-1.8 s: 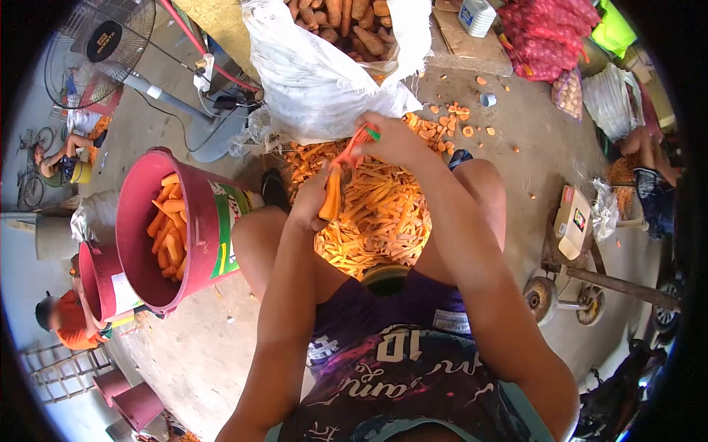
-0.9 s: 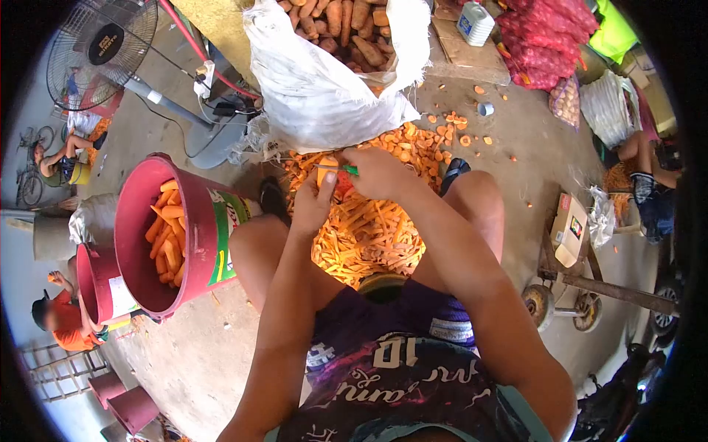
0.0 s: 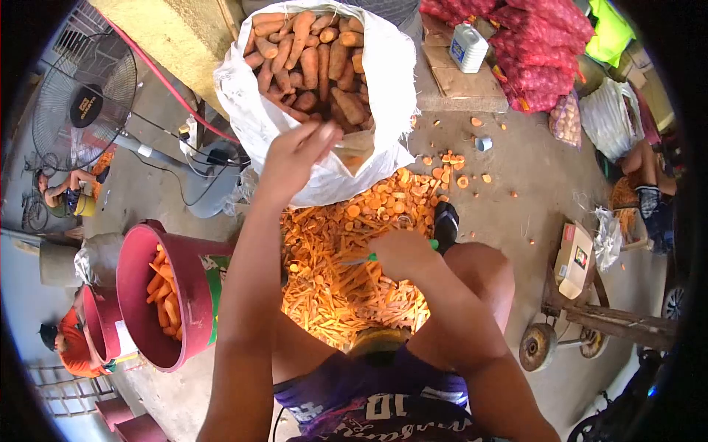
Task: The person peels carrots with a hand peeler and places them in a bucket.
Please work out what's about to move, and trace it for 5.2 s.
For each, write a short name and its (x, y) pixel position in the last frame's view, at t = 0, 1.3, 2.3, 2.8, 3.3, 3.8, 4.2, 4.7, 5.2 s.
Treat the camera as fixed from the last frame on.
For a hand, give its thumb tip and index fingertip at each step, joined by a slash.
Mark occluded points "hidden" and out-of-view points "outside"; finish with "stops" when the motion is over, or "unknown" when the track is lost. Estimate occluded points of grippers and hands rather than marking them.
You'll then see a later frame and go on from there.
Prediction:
orange-red hand peeler: hidden (347, 270) (332, 239) (313, 284) (323, 256) (346, 225) (324, 265) (312, 288) (320, 268)
green-handled knife: (370, 257) (343, 249) (351, 222) (324, 264) (344, 238) (364, 212) (340, 250) (327, 270) (339, 252)
carrot: hidden (286, 270) (307, 288) (297, 281) (299, 285) (307, 297) (308, 287) (305, 277) (296, 283)
left hand: (329, 128)/(334, 139) (284, 277)/(291, 265) (300, 272)/(312, 254) (285, 262)/(296, 252) (288, 264)/(304, 260) (297, 271)/(313, 262) (300, 264)/(318, 264) (294, 259)/(309, 255) (284, 263)/(301, 259)
right hand: (385, 259)/(376, 251) (354, 265)/(350, 253) (334, 243)/(344, 220) (314, 286)/(311, 264) (327, 261)/(332, 238) (342, 237)/(351, 217) (325, 272)/(328, 246) (315, 293)/(313, 266) (324, 270)/(328, 243)

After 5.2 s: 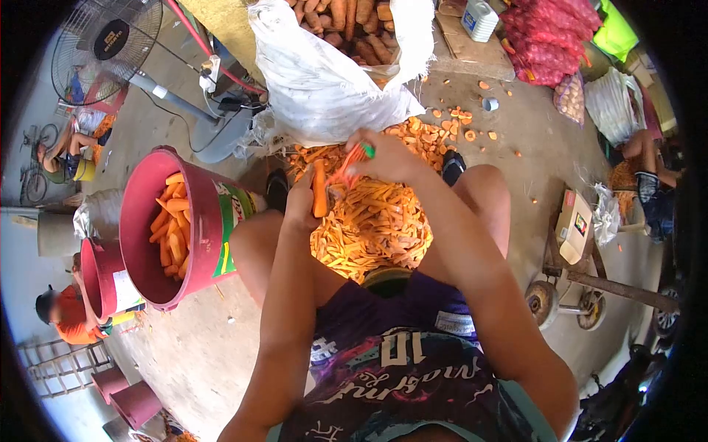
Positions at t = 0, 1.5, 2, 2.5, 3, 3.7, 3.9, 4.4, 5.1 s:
orange-red hand peeler: (348, 166) (352, 175) (344, 191) (374, 164) (358, 175) (387, 173) (398, 169) (401, 138) (378, 156)
green-handled knife: (368, 150) (367, 158) (360, 168) (380, 148) (362, 161) (383, 154) (392, 153) (397, 123) (381, 141)
carrot: (320, 189) (333, 190) (332, 189) (331, 196) (344, 166) (149, 210) hidden hidden hidden
left hand: (310, 166)/(326, 166) (325, 164)/(343, 169) (323, 164)/(341, 170) (321, 166)/(340, 179) (345, 162)/(351, 169) (167, 212)/(178, 169) (289, 113)/(298, 106) (328, 16)/(316, 8) (245, 51)/(260, 51)
right hand: (353, 167)/(358, 144) (354, 181)/(352, 159) (350, 192)/(347, 167) (380, 162)/(378, 145) (368, 169)/(362, 157) (398, 163)/(393, 156) (406, 155)/(399, 152) (411, 126)/(408, 123) (390, 147)/(385, 141)

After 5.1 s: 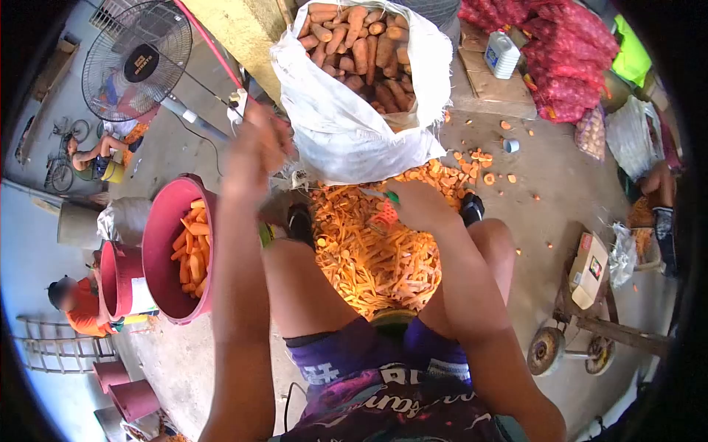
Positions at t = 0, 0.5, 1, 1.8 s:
orange-red hand peeler: (386, 212) (365, 228) (358, 226) (351, 234)
green-handled knife: (389, 197) (368, 214) (374, 205) (367, 215)
carrot: (269, 129) (346, 225) (337, 222) (341, 232)
left hand: (258, 113)/(274, 109) (356, 223)/(348, 225) (329, 209)/(339, 199) (334, 210)/(350, 208)
right hand: (398, 204)/(394, 197) (371, 222)/(369, 209) (359, 232)/(367, 203) (355, 234)/(358, 209)

